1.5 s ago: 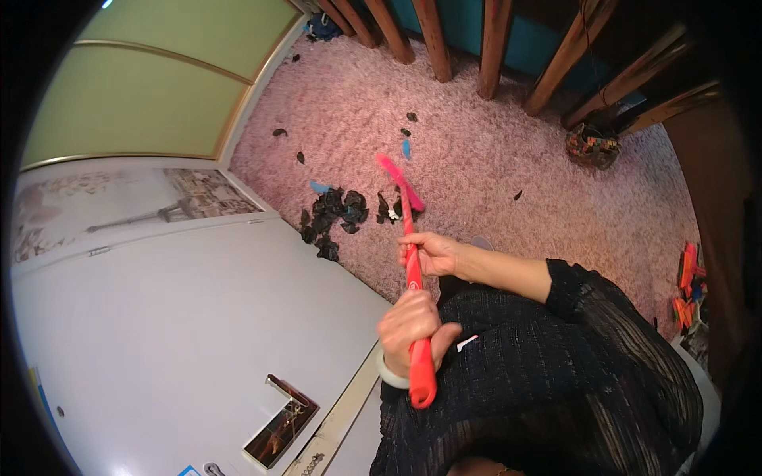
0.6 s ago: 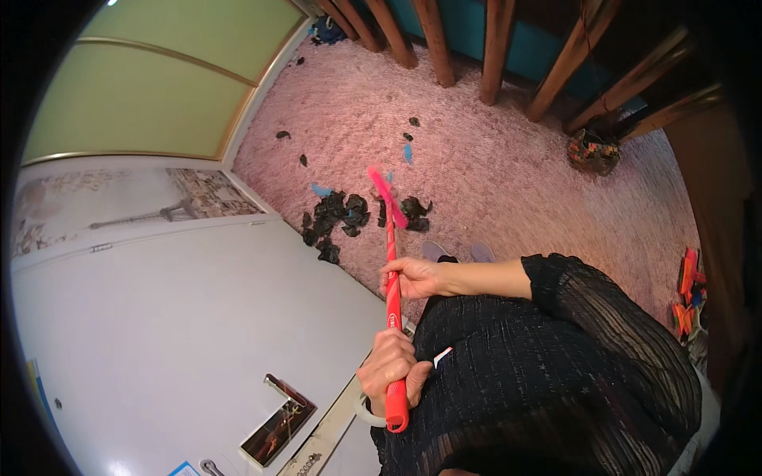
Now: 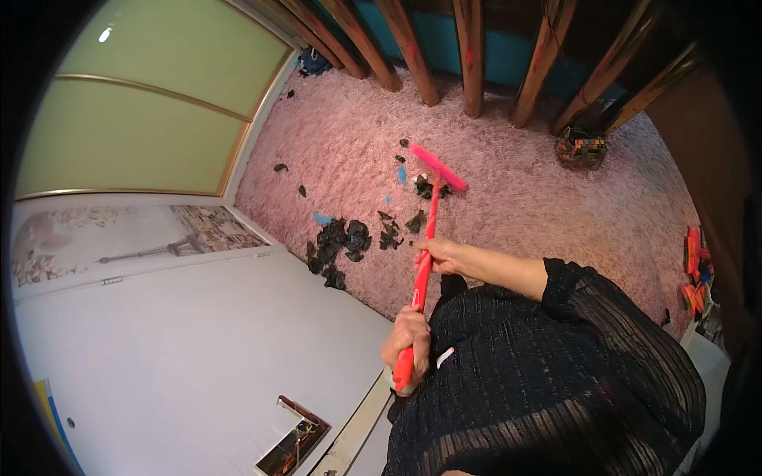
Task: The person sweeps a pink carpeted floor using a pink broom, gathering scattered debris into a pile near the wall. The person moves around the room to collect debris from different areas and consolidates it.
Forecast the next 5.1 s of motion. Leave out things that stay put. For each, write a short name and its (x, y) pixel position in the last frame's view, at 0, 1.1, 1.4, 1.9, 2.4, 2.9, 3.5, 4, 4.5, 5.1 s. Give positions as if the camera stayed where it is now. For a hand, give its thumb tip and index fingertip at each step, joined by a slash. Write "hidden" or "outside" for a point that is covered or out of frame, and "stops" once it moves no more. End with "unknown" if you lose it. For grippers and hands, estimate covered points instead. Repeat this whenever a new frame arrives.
pink broom with red handle: (427, 248) (447, 257) (445, 255) (470, 263) (471, 251) (472, 257) (502, 257) (459, 251) (521, 248) (483, 176)
bunch of black and white scraps: (427, 188) (430, 178) (415, 170) stops
left hand: (425, 326)/(423, 339) (439, 308)/(432, 323) (465, 315)/(456, 325) (440, 279)/(441, 298) (468, 315)/(451, 323) (469, 298)/(450, 311) (484, 284)/(466, 299) (490, 290)/(478, 299) (503, 260)/(511, 252) (484, 204)/(496, 190)
right hand: (414, 244)/(416, 248) (430, 263)/(431, 265) (432, 249)/(435, 250) (464, 258)/(459, 259) (456, 247)/(459, 249) (459, 254)/(461, 255) (484, 252)/(486, 252) (439, 248)/(448, 249) (506, 241)/(503, 243) (470, 176)/(475, 180)

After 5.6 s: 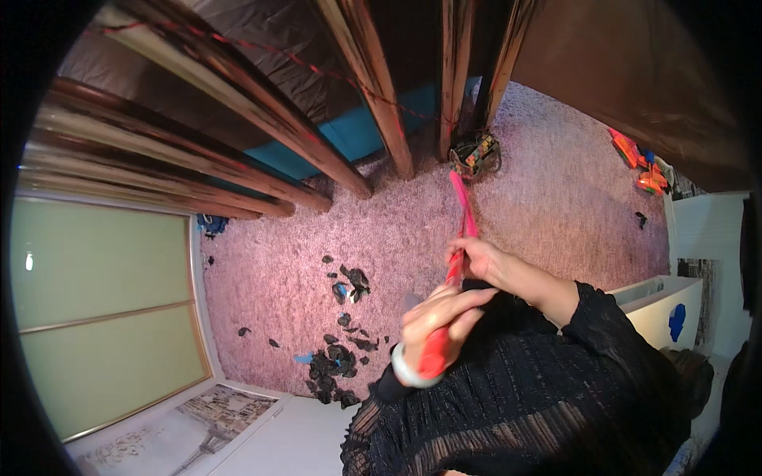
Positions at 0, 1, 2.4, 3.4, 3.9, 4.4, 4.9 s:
pink broom with red handle: (457, 259) (438, 242) (309, 327) (318, 272) (344, 317) (353, 281) (354, 350)
bunch of black and white scraps: (352, 286) (352, 286) (334, 304) (342, 350) stops
left hand: (478, 307)/(480, 291) (454, 280)/(445, 303) (326, 341)/(316, 368) (293, 259)/(305, 281) (306, 278)/(324, 291) (339, 307)/(362, 311) (348, 311)/(331, 331)
right hand: (453, 243)/(454, 247) (430, 244)/(431, 248) (326, 319)/(330, 314) (340, 273)/(340, 270) (370, 318)/(368, 314) (371, 279)/(372, 279) (368, 338)/(372, 337)

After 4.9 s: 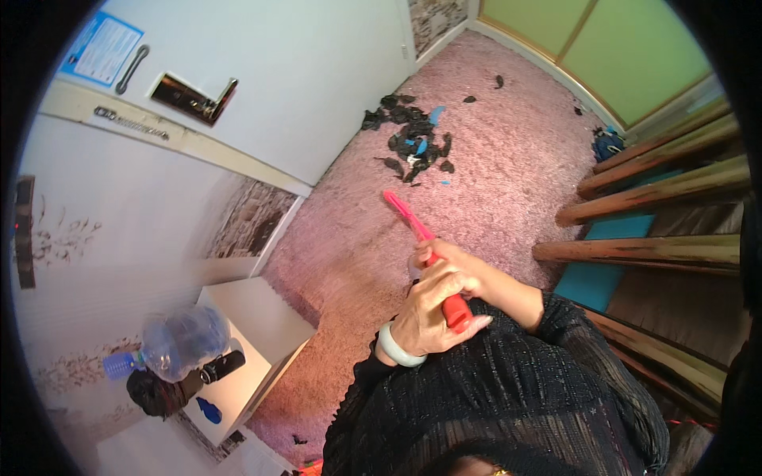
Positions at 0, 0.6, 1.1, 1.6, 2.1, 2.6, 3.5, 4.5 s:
pink broom with red handle: (429, 251) (378, 254) (376, 269) (396, 190) (399, 223) (404, 193) (382, 249) (348, 281)
left hand: (469, 317)/(468, 295) (392, 247)/(382, 252) (393, 272)/(389, 275) (421, 193)/(411, 203) (421, 234)/(420, 234) (433, 206)/(428, 209) (410, 259)/(403, 263) (371, 276)/(367, 281)
right hand: (424, 248)/(422, 254) (386, 251)/(383, 258) (389, 257)/(398, 267) (436, 224)/(445, 218) (440, 208)/(444, 217) (450, 201)/(457, 200) (426, 226)/(428, 231) (371, 283)/(374, 278)

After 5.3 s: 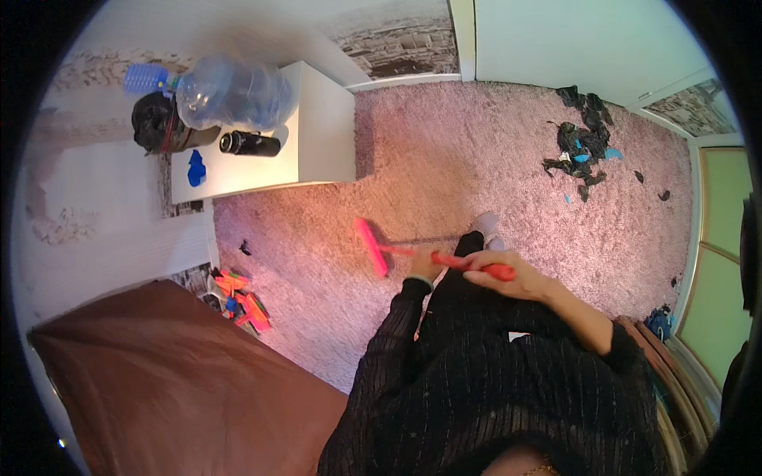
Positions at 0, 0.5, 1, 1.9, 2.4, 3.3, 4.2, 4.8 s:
pink broom with red handle: (433, 257) (490, 251) (401, 277) (347, 256) (356, 246) (403, 234) (415, 237) (413, 238)
left hand: (448, 256)/(441, 255) (510, 252)/(500, 251) (422, 277)/(417, 273) (382, 258)/(375, 250) (389, 245)/(390, 245) (422, 236)/(418, 233) (448, 254)/(452, 237) (438, 246)/(440, 242)
right hand: (476, 281)/(476, 279) (544, 338)/(557, 325) (436, 326)/(436, 315) (356, 288)/(362, 281) (358, 243)/(359, 251) (407, 252)/(395, 230) (476, 272)/(447, 251) (447, 268)/(431, 249)

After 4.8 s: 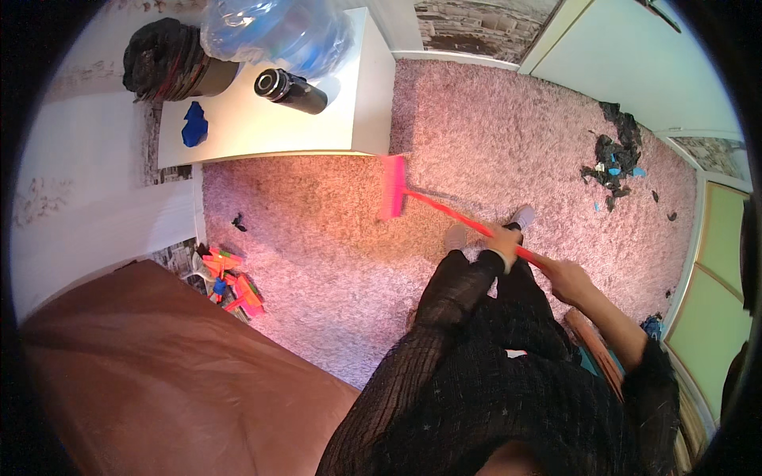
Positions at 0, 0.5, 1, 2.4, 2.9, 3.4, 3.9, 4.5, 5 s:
pink broom with red handle: (493, 234) (462, 249) (512, 236) (228, 240) (230, 244) (213, 262) (234, 267) (279, 261) (295, 262)
left hand: (509, 245)/(510, 241) (479, 259)/(478, 249) (548, 265)/(551, 254) (260, 239)/(260, 234) (260, 254)/(262, 250) (236, 274)/(235, 270) (240, 288)/(245, 282) (235, 233)/(236, 231) (238, 211)/(240, 212)
right hand: (545, 276)/(529, 254) (516, 284)/(497, 262) (585, 294)/(573, 271) (242, 257)/(230, 247) (233, 282)/(226, 263) (218, 305)/(211, 283) (225, 336)/(233, 329) (240, 345)/(237, 356) (254, 350)/(251, 361)

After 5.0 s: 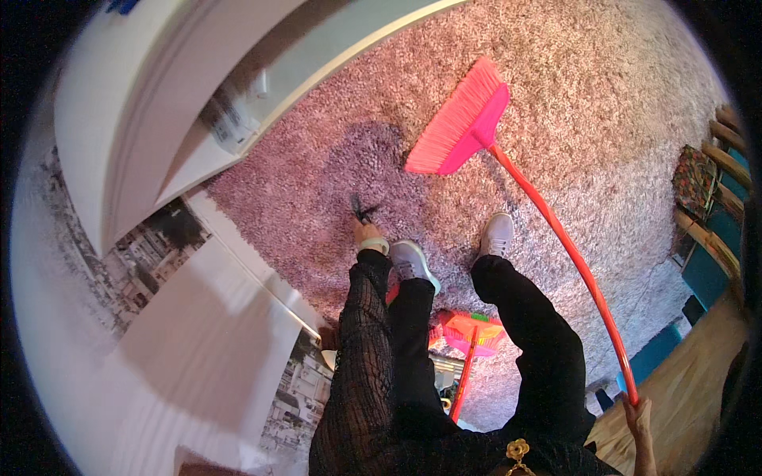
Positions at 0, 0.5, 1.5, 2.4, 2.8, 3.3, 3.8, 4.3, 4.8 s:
pink broom with red handle: (551, 218) (556, 265) (585, 463) outside outside hidden (666, 453) hidden hidden
black plastic scrap: (362, 211) (452, 63) (593, 234) hidden hidden hidden hidden hidden hidden
left hand: (360, 217)/(360, 218) (469, 97)/(432, 90) (584, 394)/(590, 379) (659, 443)/(640, 448) (569, 459)/(545, 464) (664, 420)/(661, 425) (642, 389)/(628, 393) (708, 390)/(710, 391) unknown
right hand: (626, 394)/(633, 409) (607, 434)/(610, 436) unknown

